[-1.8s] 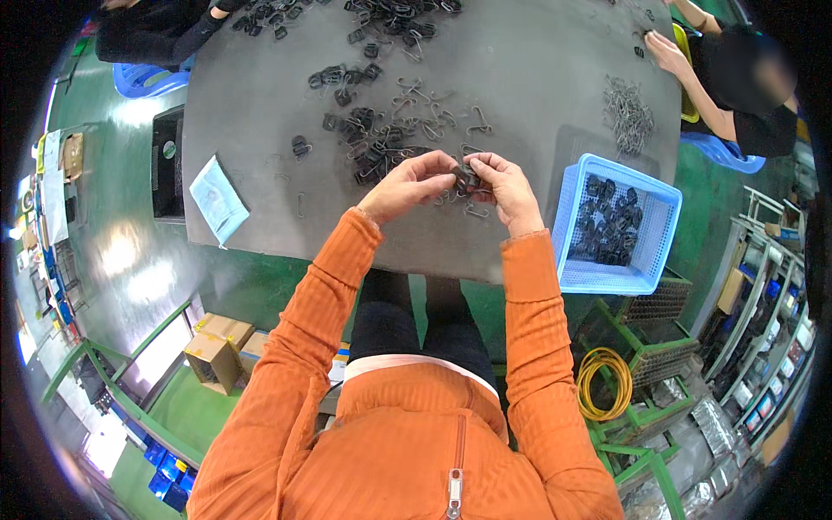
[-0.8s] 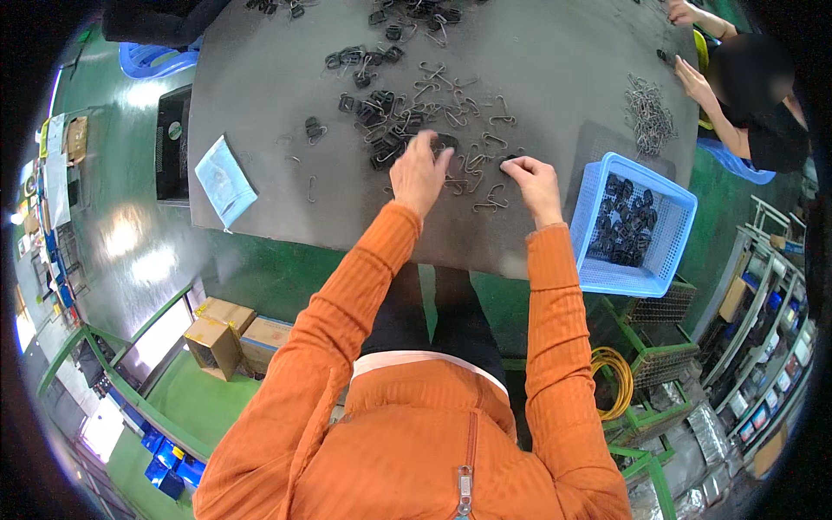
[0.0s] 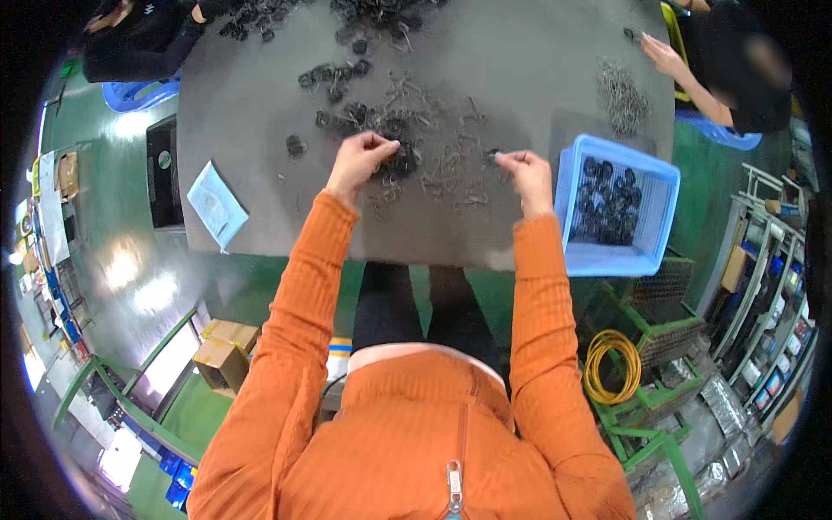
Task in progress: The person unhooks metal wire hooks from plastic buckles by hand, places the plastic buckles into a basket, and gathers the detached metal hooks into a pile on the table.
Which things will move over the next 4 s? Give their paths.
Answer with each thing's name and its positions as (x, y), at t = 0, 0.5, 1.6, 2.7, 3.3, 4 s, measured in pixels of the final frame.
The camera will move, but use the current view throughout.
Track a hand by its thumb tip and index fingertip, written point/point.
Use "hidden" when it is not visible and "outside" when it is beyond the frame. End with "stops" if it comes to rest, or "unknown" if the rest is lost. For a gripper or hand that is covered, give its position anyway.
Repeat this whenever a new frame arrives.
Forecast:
black plastic buckle: (493, 156) (495, 174) (585, 202) hidden hidden hidden
black plastic buckle: (398, 151) (450, 153) (548, 203) hidden hidden hidden
left hand: (395, 142)/(391, 147) (440, 146)/(433, 153) (540, 214)/(546, 201) (492, 160)/(477, 141) (468, 149)/(461, 125) (313, 154)/(306, 143)
right hand: (494, 162)/(498, 166) (502, 171)/(508, 176) (563, 201)/(565, 200) (602, 239)/(609, 235) (515, 231)/(526, 212) (337, 131)/(343, 120)

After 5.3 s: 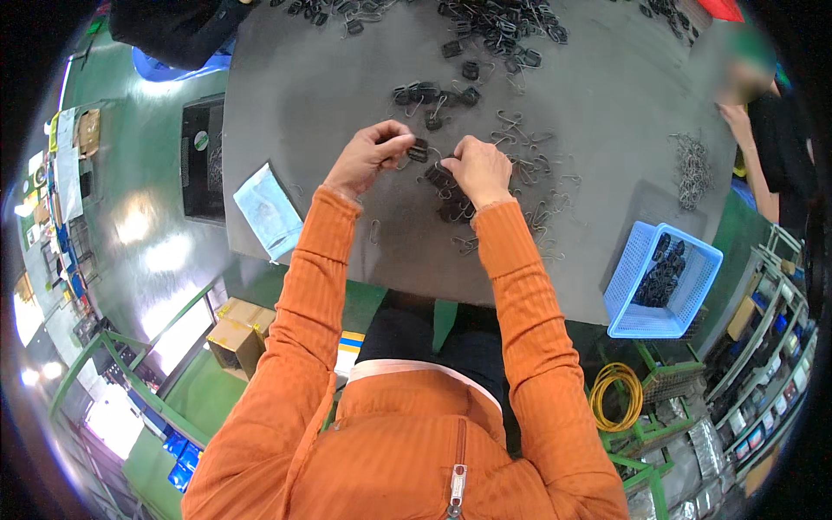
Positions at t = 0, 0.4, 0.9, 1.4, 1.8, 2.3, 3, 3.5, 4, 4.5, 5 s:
black plastic buckle: hidden hidden hidden (530, 165) (547, 188) (584, 214) hidden hidden hidden hidden hidden
left hand: (413, 143)/(410, 145) (439, 183)/(423, 170) (426, 186)/(428, 183) (479, 187)/(478, 174) (474, 179)/(463, 171) (448, 171)/(445, 173) (470, 183)/(460, 179) (614, 240)/(601, 228) (492, 220)/(488, 205) (431, 197)/(420, 177) (415, 173)/(422, 179)
right hand: (447, 158)/(462, 154) (509, 157)/(515, 160) (536, 161)/(548, 153) (540, 172)/(544, 174) (560, 191)/(560, 194) (593, 203)/(585, 196) (521, 181)/(529, 180) (639, 265)/(638, 259) (600, 245)/(605, 234) (512, 172)/(512, 163) (493, 197)/(508, 187)

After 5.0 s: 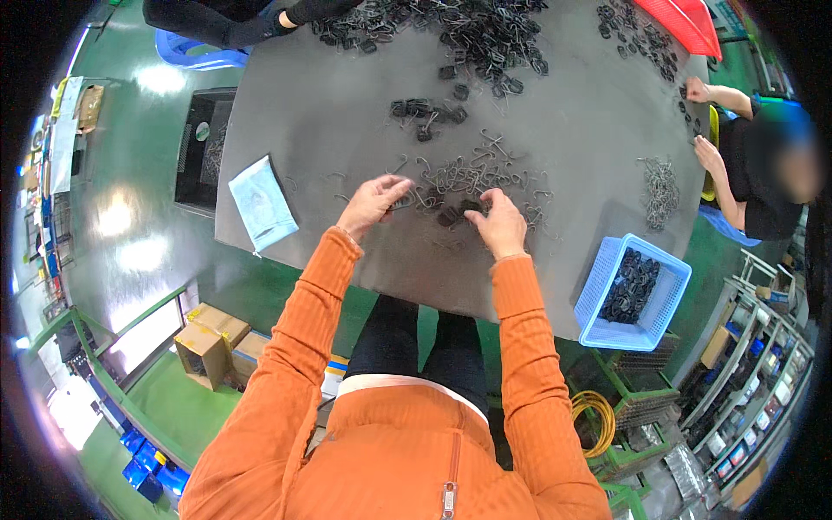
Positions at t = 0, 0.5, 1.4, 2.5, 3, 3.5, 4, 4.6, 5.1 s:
pile of metal wire hooks: (474, 175) (474, 175) (474, 175) (461, 182) (481, 213) (486, 223) (492, 224) (527, 225) (527, 225)
black plastic buckle: (471, 208) (507, 222) hidden hidden hidden hidden hidden hidden hidden
left hand: (403, 178)/(408, 185) (435, 187)/(423, 183) (410, 206)/(407, 211) (404, 178)/(385, 150) (453, 179)/(462, 161) (398, 170)/(397, 146) (486, 181)/(487, 145) (636, 162)/(642, 137) (651, 224)/(651, 233)
right hand: (472, 209)/(486, 201) (511, 222)/(514, 224) (450, 233)/(463, 228) (481, 148)/(493, 119) (537, 182)/(550, 160) (566, 242)/(587, 233) (562, 214)/(589, 200) (687, 259)/(687, 257) (685, 259)/(683, 257)

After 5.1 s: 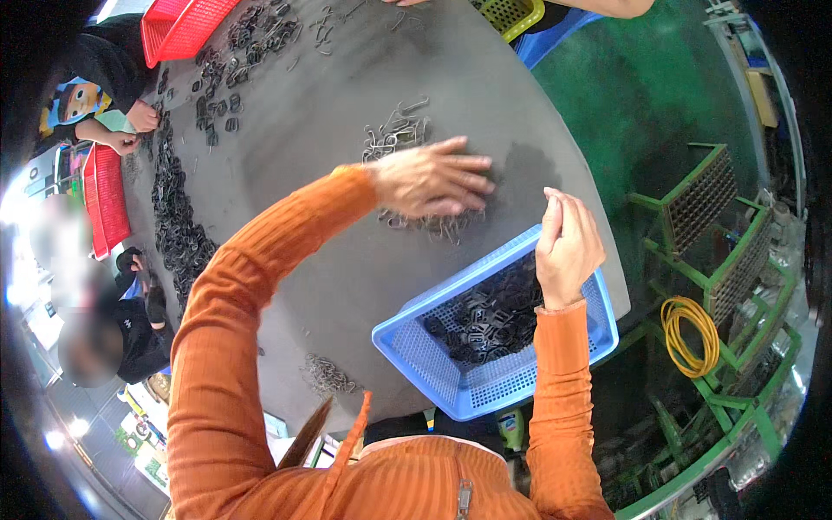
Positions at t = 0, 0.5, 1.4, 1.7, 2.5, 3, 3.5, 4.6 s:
pile of metal wire hooks: (328, 374) (328, 374) (328, 374) (328, 374) (331, 373) (339, 352) (335, 356) (341, 348)
pile of silver wire hooks: (422, 195) (335, 319) (323, 301) (322, 319) (321, 370) hidden hidden hidden
left hand: (458, 212)/(483, 206) (362, 306)/(357, 298) (449, 195)/(476, 175) (361, 303)/(386, 289) (328, 348)/(329, 326) (312, 403)/(290, 406) (293, 364)/(272, 348) (312, 363)/(291, 351)
right hand: (555, 199)/(552, 194) (522, 179)/(522, 164) (506, 177)/(503, 169) (497, 174)/(494, 165) (336, 342)/(339, 318) (348, 310)/(343, 286) (360, 396)/(364, 380) (321, 310)/(328, 301)

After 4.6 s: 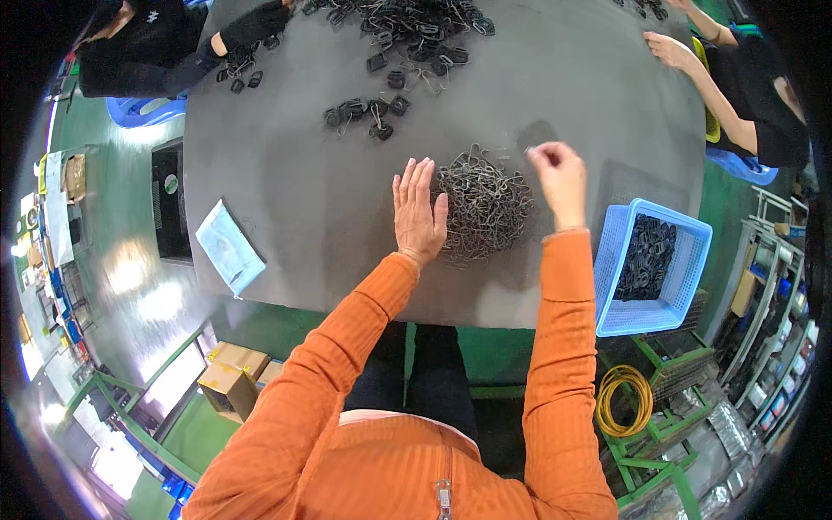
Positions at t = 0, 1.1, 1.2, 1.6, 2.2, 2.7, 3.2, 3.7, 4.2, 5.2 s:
light blue pouch: (230, 247) (230, 247) (230, 247) (230, 247) (230, 247) (230, 247) (240, 240) (242, 239) (202, 313) (222, 253)
pile of metal wire hooks: (481, 205) (518, 212) (503, 206) (354, 170) (155, 167) (178, 193) stops
left hand: (444, 196)/(430, 163) (496, 201)/(506, 169) (477, 191)/(486, 157) (298, 161)/(305, 124) (128, 181)/(134, 161) (175, 218)/(175, 209) (231, 248)/(212, 235) (235, 237)/(234, 230) (199, 310)/(204, 291) (220, 255)/(208, 241)
right hand: (531, 152)/(536, 152) (541, 214)/(530, 184) (526, 204)/(512, 170) (334, 145)/(335, 120) (144, 159)/(151, 147) (199, 173)/(202, 152) (512, 145)/(534, 125) (457, 239)/(469, 212) (258, 195)/(263, 171) (427, 275)/(444, 256)

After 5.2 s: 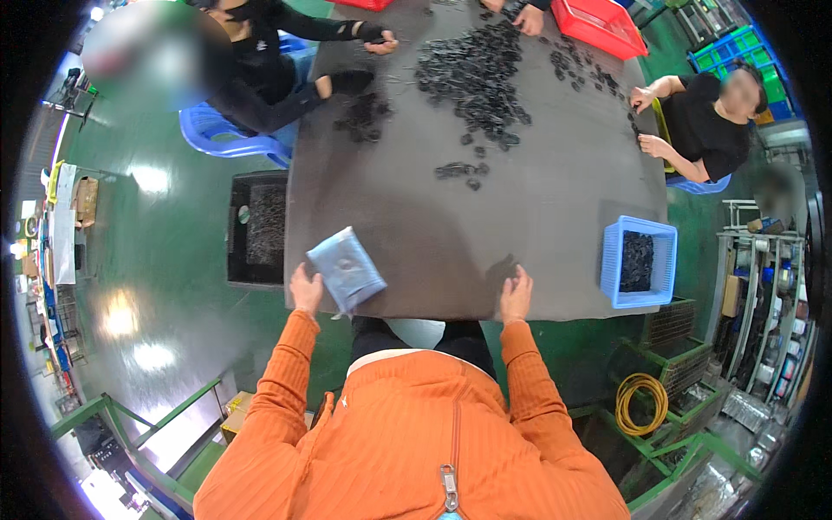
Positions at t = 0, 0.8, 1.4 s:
bunch of black buckles with hooks: (462, 173) (473, 155) (499, 141)
left hand: (319, 275)/(302, 263) (473, 177)/(441, 143) (478, 151)/(476, 129)
right hand: (509, 279)/(519, 265) (540, 131)/(541, 128) (513, 153)/(514, 144)

